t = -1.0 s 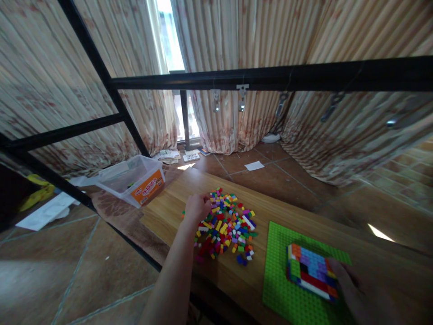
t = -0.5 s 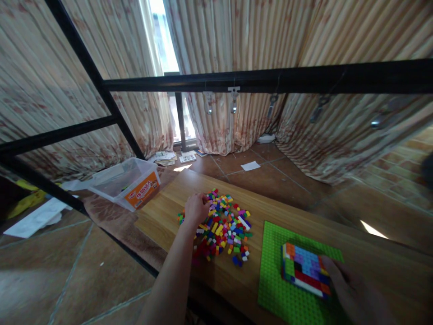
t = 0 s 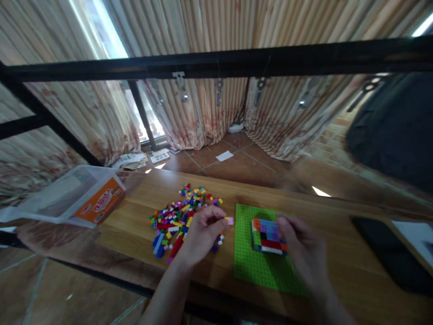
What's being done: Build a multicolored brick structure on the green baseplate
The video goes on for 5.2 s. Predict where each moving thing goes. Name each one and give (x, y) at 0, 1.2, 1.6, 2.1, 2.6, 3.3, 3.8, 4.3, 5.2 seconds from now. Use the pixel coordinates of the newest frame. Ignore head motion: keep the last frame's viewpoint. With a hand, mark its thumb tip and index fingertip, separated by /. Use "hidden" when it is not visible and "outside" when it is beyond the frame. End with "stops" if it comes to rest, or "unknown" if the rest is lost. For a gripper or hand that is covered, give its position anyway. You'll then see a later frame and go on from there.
small yellow brick: hidden (223, 219) (252, 228) (261, 229) stops
left hand: (229, 218)/(225, 219) (224, 220)/(224, 216) (251, 229)/(254, 229) (258, 230)/(260, 232) (257, 229)/(262, 231) (256, 225)/(257, 227) (251, 224)/(256, 226) (249, 224)/(256, 218) (250, 228)/(256, 223)
right hand: (281, 221)/(276, 220) (223, 228)/(215, 229) (287, 222)/(281, 218) (301, 231)/(294, 226) (265, 224)/(276, 216) (262, 223)/(272, 215) (271, 222)/(276, 214) (294, 221)/(286, 216) (283, 224)/(279, 222)

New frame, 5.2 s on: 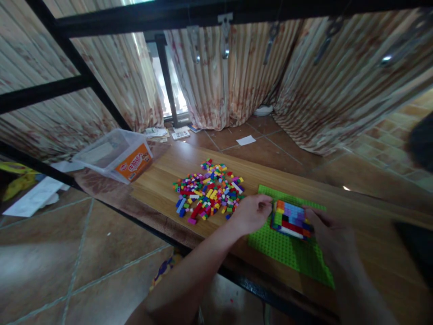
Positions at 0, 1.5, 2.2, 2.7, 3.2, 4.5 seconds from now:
long red brick: (197, 211) (202, 202) (292, 215) stops
left hand: (269, 207)/(277, 204) (206, 192)/(206, 190) (284, 217)/(280, 214) (286, 217)/(284, 215) (276, 207)/(273, 200) (280, 210)/(278, 203)
right hand: (306, 210)/(301, 209) (323, 204)/(308, 208) (297, 223)/(293, 215) (298, 222)/(290, 221) (304, 219)/(300, 221) (302, 213)/(301, 208)

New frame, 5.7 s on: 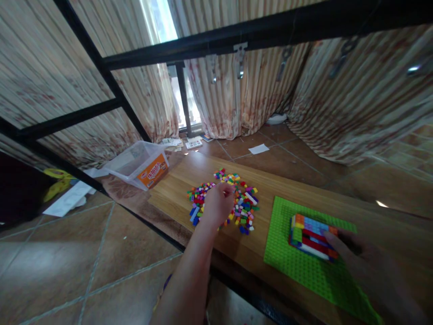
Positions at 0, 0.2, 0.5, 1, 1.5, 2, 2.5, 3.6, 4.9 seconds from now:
long red brick: hidden hidden hidden (201, 196) (263, 209) (320, 234) (318, 232) stops
left hand: (230, 195)/(236, 194) (200, 200)/(206, 197) (197, 203)/(198, 200) (197, 200)/(199, 200) (255, 212)/(255, 212) (304, 234)/(311, 241) (303, 231)/(311, 235) (301, 220)/(295, 215) (254, 202)/(249, 190)

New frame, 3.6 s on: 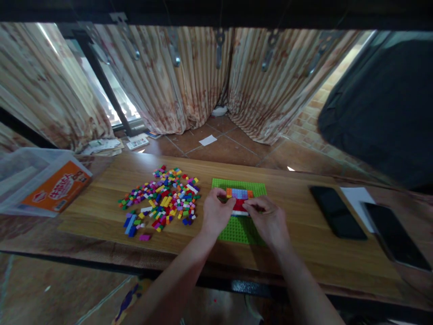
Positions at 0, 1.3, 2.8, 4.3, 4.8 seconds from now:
long white brick: (192, 189) hidden (219, 208) (237, 209) (238, 205)
left hand: (232, 198)/(227, 195) (194, 193)/(190, 183) (224, 202)/(221, 209) (233, 210)/(235, 211) (225, 199)/(226, 198)
right hand: (246, 202)/(245, 205) (250, 199)/(251, 197) (219, 199)/(219, 202) (244, 212)/(240, 212) (247, 206)/(244, 209)

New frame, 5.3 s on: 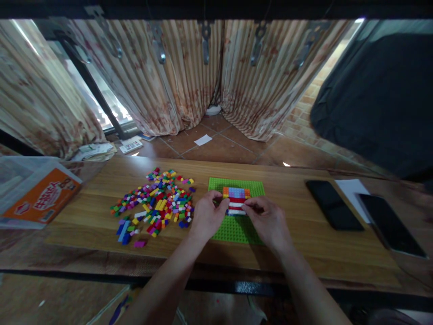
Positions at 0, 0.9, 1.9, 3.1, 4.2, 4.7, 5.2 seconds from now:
long light blue brick: (123, 231) (123, 231) (123, 231) (122, 232) (158, 206) (237, 212) (237, 207)
left hand: (227, 199)/(225, 200) (229, 199)/(224, 199) (201, 192)/(204, 190) (123, 242)/(123, 230) (162, 209)/(164, 201) (226, 211)/(231, 208) (227, 206)/(231, 202)
right hand: (244, 204)/(244, 207) (242, 200)/(246, 202) (231, 206)/(234, 207) (225, 212)/(225, 211) (234, 209)/(231, 210) (249, 213)/(244, 208) (246, 209)/(241, 211)

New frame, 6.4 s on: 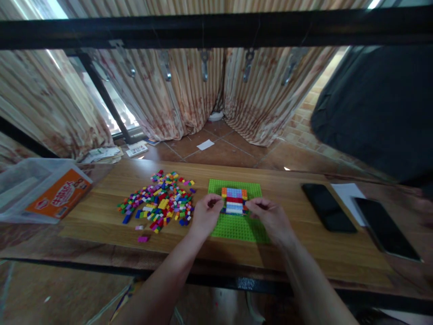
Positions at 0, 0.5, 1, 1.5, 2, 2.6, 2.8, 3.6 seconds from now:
small yellow brick: hidden hidden hidden hidden hidden (166, 200) (182, 194) (227, 199)
left hand: (222, 202)/(222, 202) (217, 201)/(219, 197) (225, 211)/(227, 197) (229, 216)/(231, 203) (174, 197)/(173, 197) (166, 204)/(167, 204) (183, 199)/(184, 197) (227, 203)/(230, 201)
right hand: (245, 203)/(248, 206) (253, 195)/(253, 198) (246, 199)/(245, 200) (246, 201)/(247, 202) (250, 198)/(250, 198) (251, 195)/(250, 195) (251, 194)/(249, 195) (247, 197)/(243, 198)

